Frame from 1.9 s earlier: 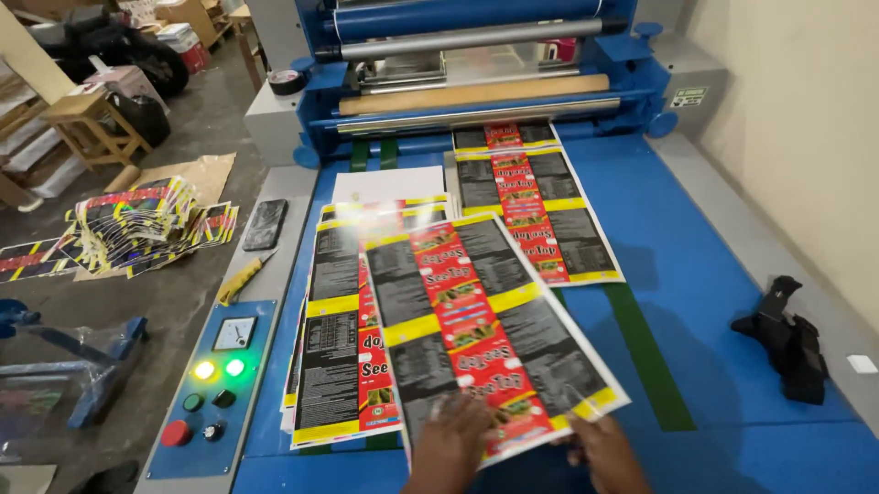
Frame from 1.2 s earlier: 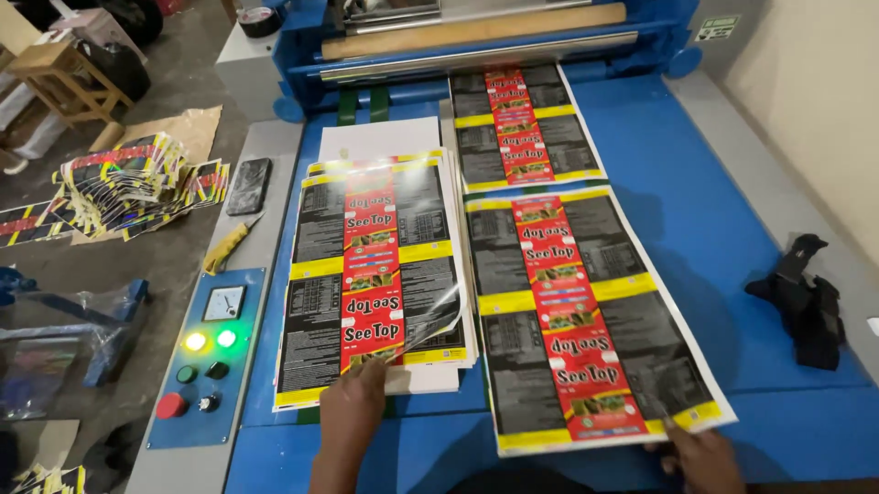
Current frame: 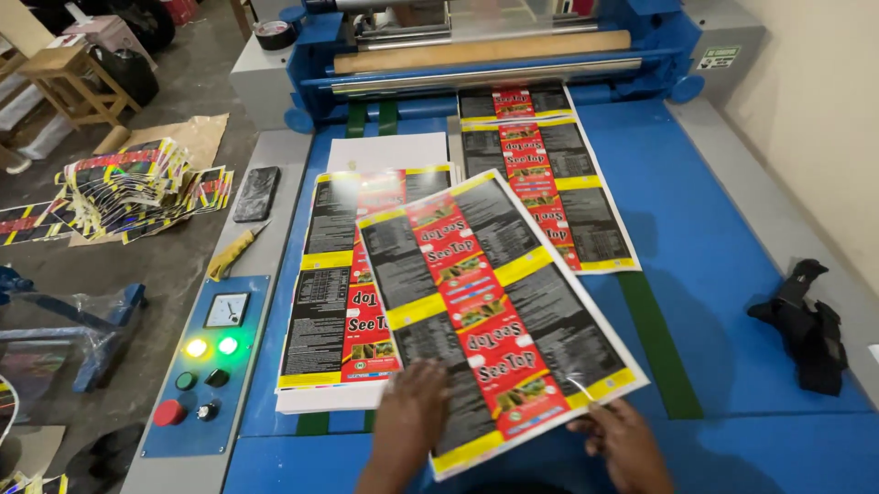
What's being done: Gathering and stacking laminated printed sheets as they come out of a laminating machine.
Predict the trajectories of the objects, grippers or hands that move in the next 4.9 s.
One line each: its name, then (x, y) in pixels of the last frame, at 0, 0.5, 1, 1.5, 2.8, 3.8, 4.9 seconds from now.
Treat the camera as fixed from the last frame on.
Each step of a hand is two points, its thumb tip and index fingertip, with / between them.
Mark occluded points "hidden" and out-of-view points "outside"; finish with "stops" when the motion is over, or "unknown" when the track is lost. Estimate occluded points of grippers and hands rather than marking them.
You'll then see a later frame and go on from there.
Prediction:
red, black and yellow printed sheet: (474, 298) (577, 312) (563, 286) (520, 123) (520, 123) (520, 123) hidden
red, black and yellow printed sheet: (350, 263) (350, 263) (386, 267) (381, 266) (569, 317) (540, 207) (540, 207)
red, black and yellow printed sheet: hidden hidden hidden (430, 355) (386, 267) (451, 289) (570, 304)
red, black and yellow printed sheet: hidden hidden hidden hidden hidden (341, 263) (384, 255)
left hand: (453, 401)/(445, 376) (395, 396)/(395, 369) (396, 392)/(390, 394) (380, 359)/(378, 350) (388, 385)/(386, 387) (503, 433)/(497, 403) (384, 353)/(379, 353)
right hand: (591, 408)/(584, 401) (701, 467)/(695, 448) (658, 418)/(651, 413) (624, 381)/(621, 366) (681, 452)/(681, 449) (553, 405)/(542, 402) (677, 435)/(669, 433)

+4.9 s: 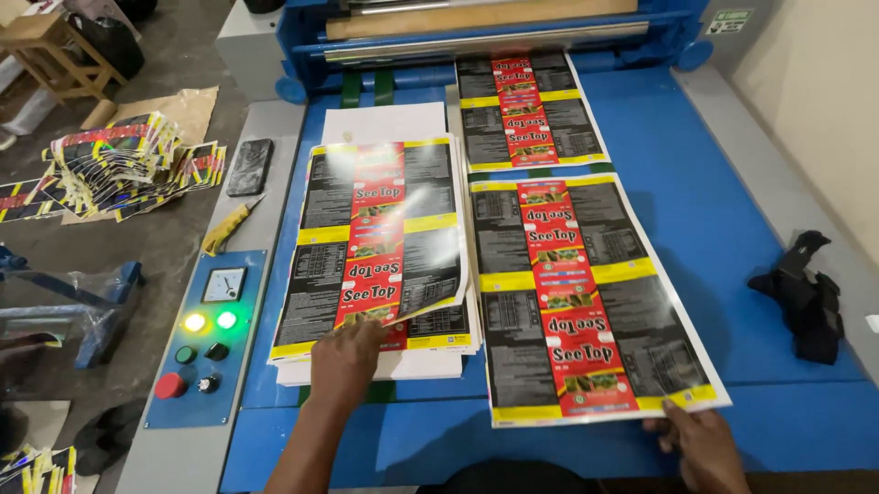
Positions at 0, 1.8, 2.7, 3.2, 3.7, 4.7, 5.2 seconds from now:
red, black and yellow printed sheet: (564, 277) (513, 107) (513, 107) (513, 107) hidden hidden hidden
red, black and yellow printed sheet: (376, 231) (577, 302) (511, 142) stops
red, black and yellow printed sheet: hidden (376, 244) (336, 323) (526, 326) (567, 327) (528, 194) (528, 194)
red, black and yellow printed sheet: hidden hidden (304, 266) (304, 266) (367, 243) (411, 276) (519, 297)
left hand: (379, 330)/(374, 330) (387, 348)/(386, 346) (463, 404)/(465, 382) (408, 378)/(382, 336) (362, 361)/(366, 341) (463, 401)/(464, 382) (399, 377)/(383, 341)
right hand: (668, 404)/(660, 403) (674, 439)/(668, 428) (533, 398)/(528, 377) unknown

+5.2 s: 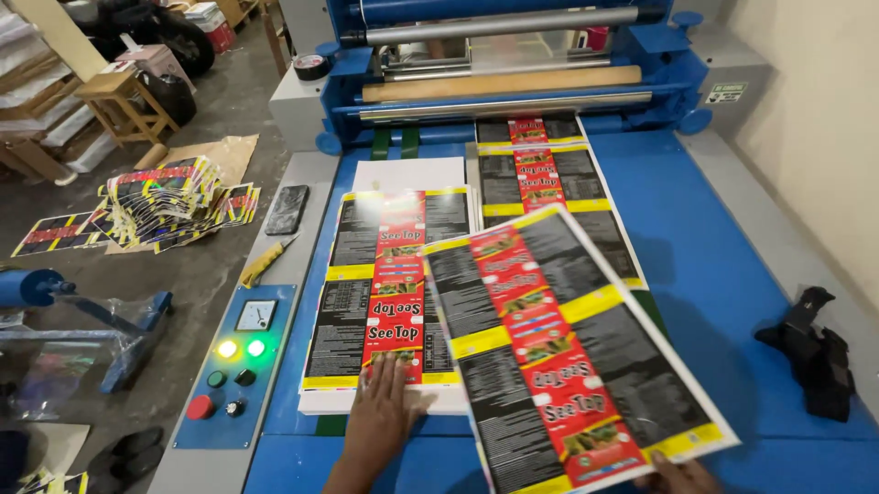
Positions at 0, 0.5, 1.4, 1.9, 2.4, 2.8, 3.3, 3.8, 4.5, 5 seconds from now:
red, black and yellow printed sheet: (538, 328) (583, 354) (546, 178) (546, 178) (546, 178) (546, 178) (546, 178) (546, 178) hidden hidden
red, black and yellow printed sheet: (398, 270) (396, 275) (430, 294) (522, 324) (600, 371) (574, 305) (539, 153) stops
red, black and yellow printed sheet: hidden hidden (334, 295) (334, 295) (401, 275) (400, 270) (405, 284) (495, 319) (591, 350) (562, 293)
red, black and yellow printed sheet: hidden hidden hidden hidden hidden hidden hidden (368, 269) (396, 270) (396, 282)
left hand: (419, 404)/(405, 366) (381, 386)/(384, 375) (459, 432)/(462, 412) (406, 387)/(397, 359) (375, 374)/(378, 363) (390, 383)/(391, 383) (406, 396)/(408, 379) (447, 408)/(438, 373) (381, 380)/(384, 365) (389, 390)/(393, 379)
right hand: (652, 465)/(647, 456) outside (554, 446)/(543, 417) (640, 463)/(632, 465) outside (666, 439)/(657, 439) (628, 430)/(622, 415) (602, 431)/(595, 439) outside (652, 402)/(645, 410)

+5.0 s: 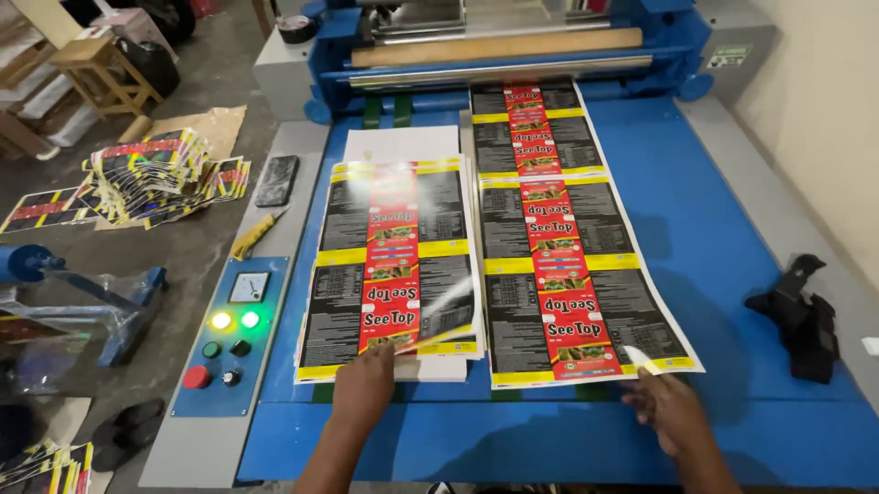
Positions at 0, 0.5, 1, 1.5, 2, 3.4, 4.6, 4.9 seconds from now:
red, black and yellow printed sheet: (559, 263) (555, 191) (555, 191) (555, 191) (555, 191) (555, 191) hidden hidden
red, black and yellow printed sheet: (391, 252) (464, 288) (571, 305) (577, 319) (561, 265) (538, 115) stops
red, black and yellow printed sheet: hidden (348, 243) (348, 243) (394, 248) (394, 254) (590, 329) (551, 182) (551, 182)
red, black and yellow printed sheet: hidden hidden hidden hidden hidden (396, 240) (476, 285) (552, 284)
left hand: (385, 359)/(389, 349) (503, 430)/(502, 407) (421, 372)/(396, 335) (386, 352)/(388, 347) (390, 362)/(395, 349) (390, 339)/(386, 336) (474, 408)/(468, 382) (423, 373)/(400, 331)
right hand: (644, 372)/(637, 380) (549, 402)/(542, 400) (669, 449)/(663, 443) (678, 467)/(671, 469) (657, 386)/(651, 383) (698, 489)/(702, 467) (575, 409)/(569, 413) (664, 439)/(661, 445)

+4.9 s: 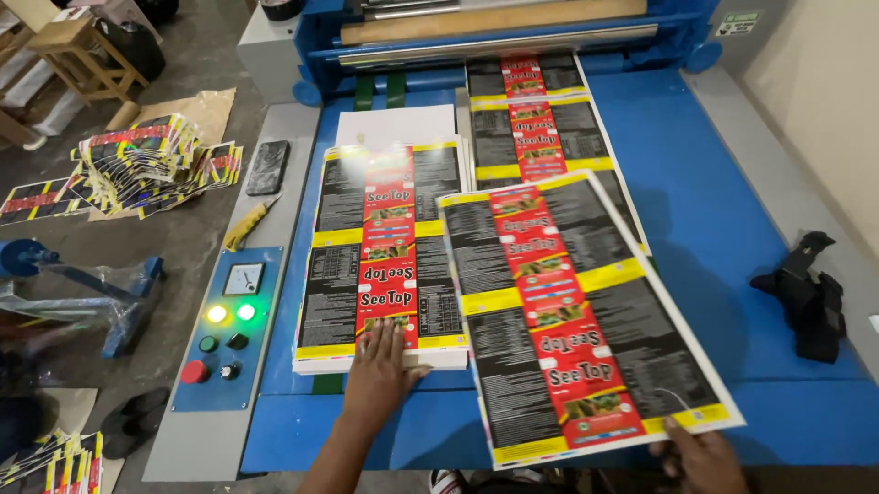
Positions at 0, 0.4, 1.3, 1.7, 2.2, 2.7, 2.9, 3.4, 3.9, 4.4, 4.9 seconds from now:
red, black and yellow printed sheet: (551, 290) (594, 311) (550, 124) (550, 124) (550, 124) (550, 124) (550, 124) (550, 124) (550, 124) (550, 124) hidden
red, black and yellow printed sheet: (389, 233) (405, 226) (409, 301) (473, 317) (583, 311) (581, 307) (581, 276) (557, 197) stops
red, black and yellow printed sheet: hidden hidden (324, 275) (324, 275) (324, 275) (407, 243) (417, 247) (407, 270) (475, 280) (538, 296) (576, 305)
red, black and yellow printed sheet: hidden hidden hidden hidden hidden hidden hidden hidden (357, 238) (357, 238) (383, 246)
left hand: (423, 367)/(399, 326) (378, 336)/(383, 329) (441, 384)/(444, 361) (456, 388)/(453, 361) (394, 357)/(394, 330) (394, 356)/(393, 359) (404, 367)/(403, 370) (444, 390)/(446, 368) (465, 378)/(463, 352) (395, 351)/(392, 330) (394, 353)/(393, 342)
right hand: (667, 422)/(663, 428) (703, 468)/(698, 466) (619, 407)/(612, 394) (580, 401)/(574, 404) (695, 448)/(690, 443) (676, 450)/(671, 449) (656, 410)/(647, 414) (604, 399)/(598, 384) (594, 383)/(587, 381) unknown

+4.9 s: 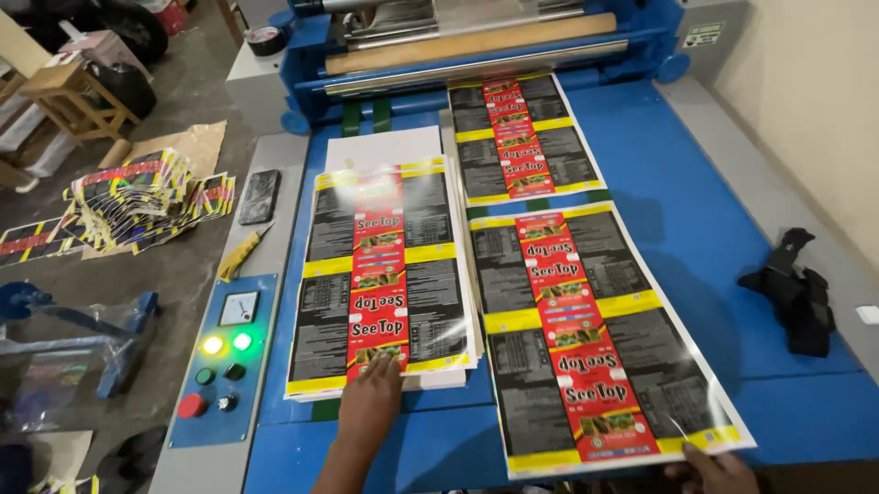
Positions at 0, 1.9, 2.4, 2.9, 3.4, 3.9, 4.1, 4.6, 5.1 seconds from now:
red, black and yellow printed sheet: (569, 313) (510, 115) (510, 115) (510, 115) (510, 115) hidden hidden hidden hidden
red, black and yellow printed sheet: (378, 261) (583, 320) (555, 267) (528, 199) stops
red, black and yellow printed sheet: hidden (373, 239) (385, 272) (446, 297) (518, 313) (580, 327) (567, 292) (551, 230) (551, 230)
red, black and yellow printed sheet: hidden hidden hidden (323, 278) (323, 278) (390, 264) (387, 263) (343, 259) (467, 285)
left hand: (394, 372)/(392, 360) (373, 352)/(373, 352) (394, 381)/(397, 366) (501, 422)/(500, 404) (409, 376)/(394, 339) (379, 355)/(380, 350) (399, 371)/(394, 358) (397, 356)/(397, 337) (475, 408)/(476, 399)
right hand: (684, 439)/(679, 434) (703, 459)/(702, 448) (654, 352)/(647, 355) (547, 404)/(540, 389) unknown

